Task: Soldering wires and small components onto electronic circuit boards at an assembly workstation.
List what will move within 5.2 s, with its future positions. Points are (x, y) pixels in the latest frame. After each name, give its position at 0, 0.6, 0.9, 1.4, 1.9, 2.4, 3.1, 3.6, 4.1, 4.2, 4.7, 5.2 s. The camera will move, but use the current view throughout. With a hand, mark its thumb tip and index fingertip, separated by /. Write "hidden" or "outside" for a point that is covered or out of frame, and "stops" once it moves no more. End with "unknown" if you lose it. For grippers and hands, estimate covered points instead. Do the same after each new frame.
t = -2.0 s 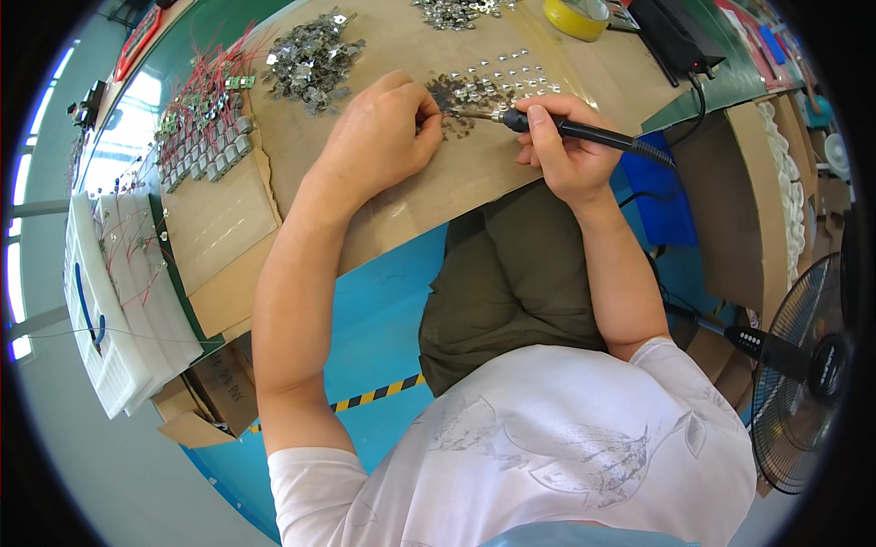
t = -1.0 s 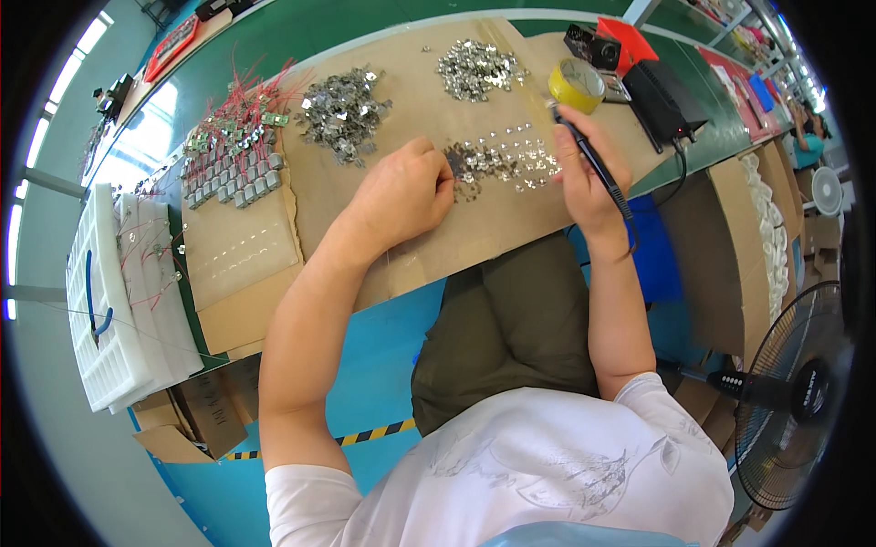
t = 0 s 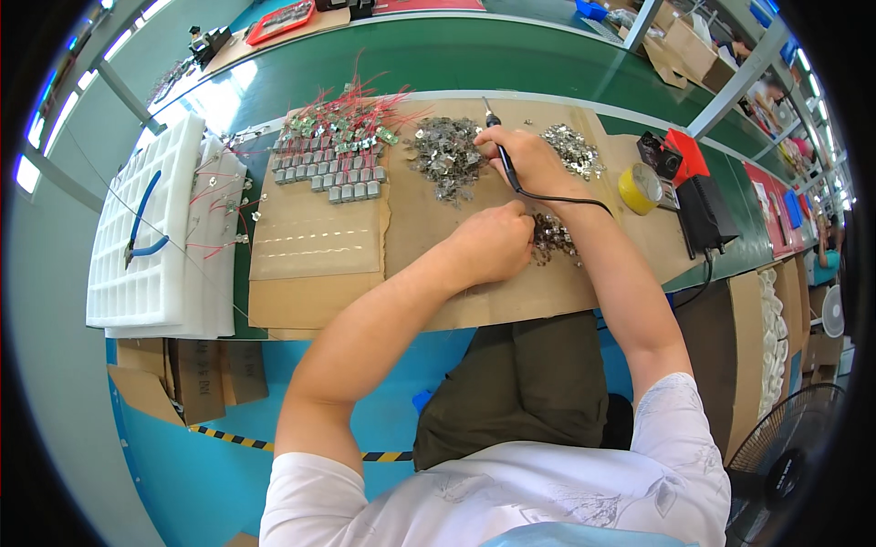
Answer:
black soldering iron: (502, 153) (507, 149) (519, 157) (708, 146) (642, 141) (503, 151) (555, 175) (563, 186) (554, 191) (553, 191) (534, 194) (544, 191)
small motor with wired circuit board: hidden hidden hidden hidden hidden hidden hidden hidden (433, 266) (435, 266) (431, 265) (422, 239)
thin solder wire: hidden hidden hidden hidden hidden hidden hidden (454, 279) (437, 284) (435, 286) hidden hidden
left hand: (522, 246)/(518, 241) (518, 247)/(514, 244) (523, 246)/(520, 242) (521, 246)/(516, 242) (519, 246)/(514, 242) (521, 247)/(518, 243) (520, 247)/(518, 242) (514, 210)/(505, 203) (491, 208)/(484, 199) (488, 204)/(484, 196) (452, 236)/(431, 225) (428, 207)/(415, 204)
right hand: (494, 162)/(482, 143) (499, 161)/(486, 134) (505, 167)/(491, 139) (696, 129)/(699, 110) (625, 115)/(612, 102) (490, 154)/(479, 138) (537, 173)/(528, 158) (540, 176)/(539, 162) (545, 185)/(537, 173) (543, 189)/(538, 171) (533, 187)/(523, 173) (541, 184)/(529, 171)

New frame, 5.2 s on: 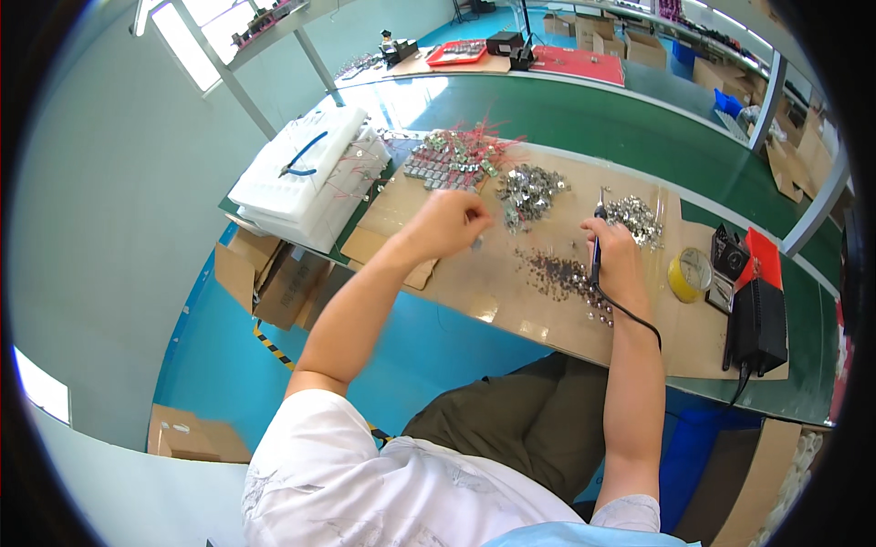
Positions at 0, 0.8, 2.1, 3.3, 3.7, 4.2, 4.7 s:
black soldering iron: (597, 249) (607, 255) (602, 255) (592, 254) (590, 255) (683, 259) (768, 302)
small motor with wired circuit board: (478, 243) (342, 96) hidden hidden hidden hidden hidden
small silver motor: hidden hidden hidden (468, 196) (486, 224) (576, 215) (588, 240)
left hand: (489, 222)/(483, 218) (332, 99)/(325, 97) (436, 188)/(422, 190) (459, 198)/(457, 186) (480, 224)/(485, 211) (565, 212)/(572, 197) (566, 223)/(571, 211)
right hand: (598, 243)/(588, 227) (605, 246)/(600, 233) (598, 246)/(592, 230) (592, 254)/(582, 238) (587, 253)/(582, 238) (669, 239)/(679, 220) (767, 279)/(763, 288)

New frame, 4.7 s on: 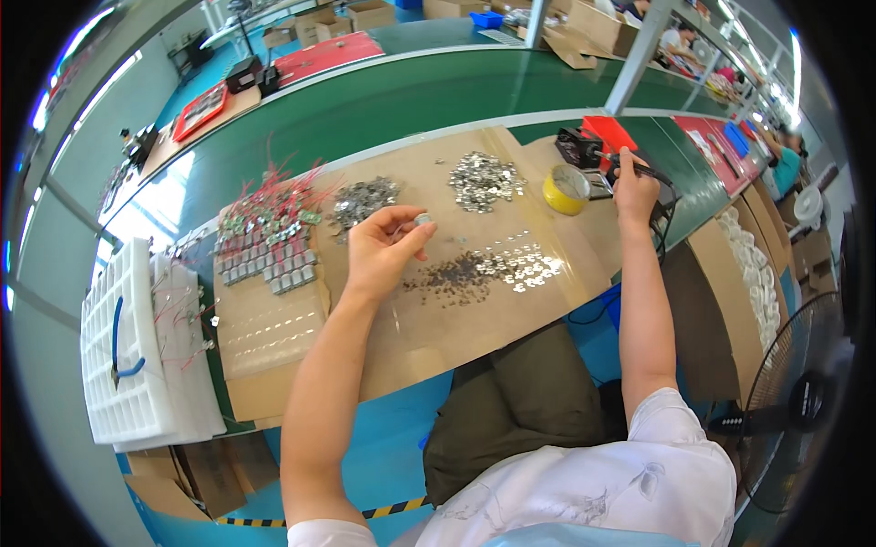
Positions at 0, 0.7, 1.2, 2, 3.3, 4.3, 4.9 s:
black soldering iron: (637, 167) (605, 170) stops
small silver motor: (423, 220) (444, 219) (447, 215) (449, 181) (360, 66) hidden hidden
left hand: (430, 227)/(423, 211) (437, 233)/(429, 217) (429, 219)/(420, 221) (385, 203)/(390, 193) (445, 286)/(447, 280) (440, 245)/(427, 266) (276, 285)/(269, 297)
right hand: (623, 150)/(619, 157) (592, 181)/(587, 175) (436, 237)/(427, 213) (406, 196)/(401, 182) (370, 64)/(375, 64) (500, 221)/(488, 208) (524, 235)/(514, 231)

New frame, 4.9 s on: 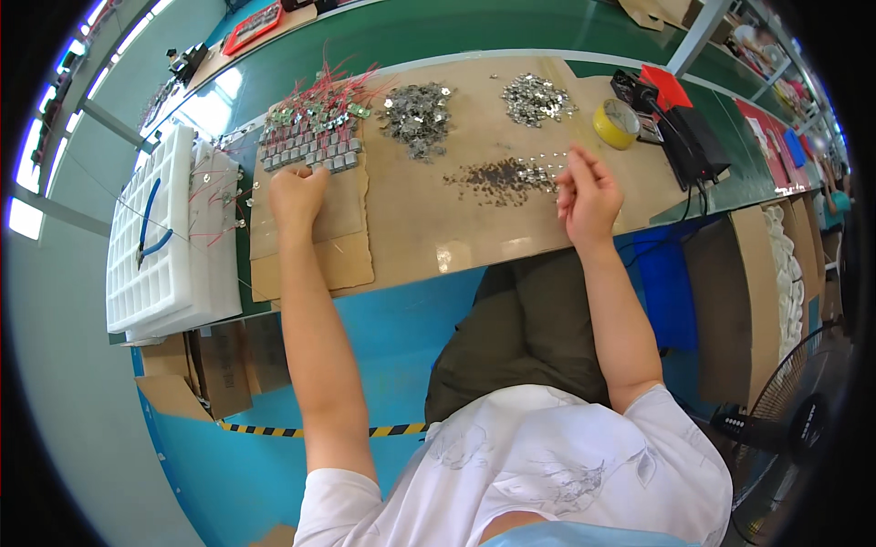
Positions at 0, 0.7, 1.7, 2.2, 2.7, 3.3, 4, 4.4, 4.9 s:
black soldering iron: (665, 123) (667, 110) (524, 140) (512, 149) (503, 174) (503, 169) (504, 176) (518, 168) (567, 190)
thin solder wire: hidden (344, 234) (355, 225) (363, 220) (391, 202) (395, 209) (412, 215) (399, 209) (400, 225)
left hand: (320, 172)/(311, 184) (325, 166)/(322, 181) (405, 231)/(409, 209) (429, 108)/(419, 118) (410, 110)/(411, 115) (425, 116)/(421, 123) (448, 134)/(442, 138) (430, 123)/(427, 132) (455, 170)/(450, 170)
right hand: (575, 154)/(566, 149) (677, 113)/(671, 112) (512, 134)/(504, 123) (509, 144)/(491, 131) (512, 175)/(487, 159) (497, 173)/(490, 155) (502, 176)/(491, 159) (507, 161)/(504, 138) (554, 188)/(556, 175)

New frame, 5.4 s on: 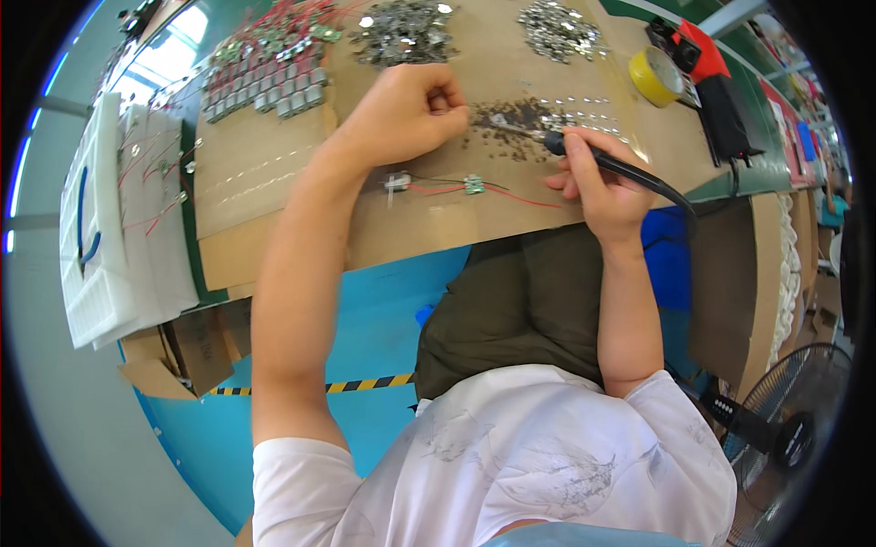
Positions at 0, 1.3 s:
black soldering iron: (595, 157) (617, 156)
thin solder wire: (390, 191) (426, 183)
left hand: (461, 114)/(453, 113) (479, 115)/(472, 109)
right hand: (567, 144)/(565, 131) (595, 139)/(586, 126)

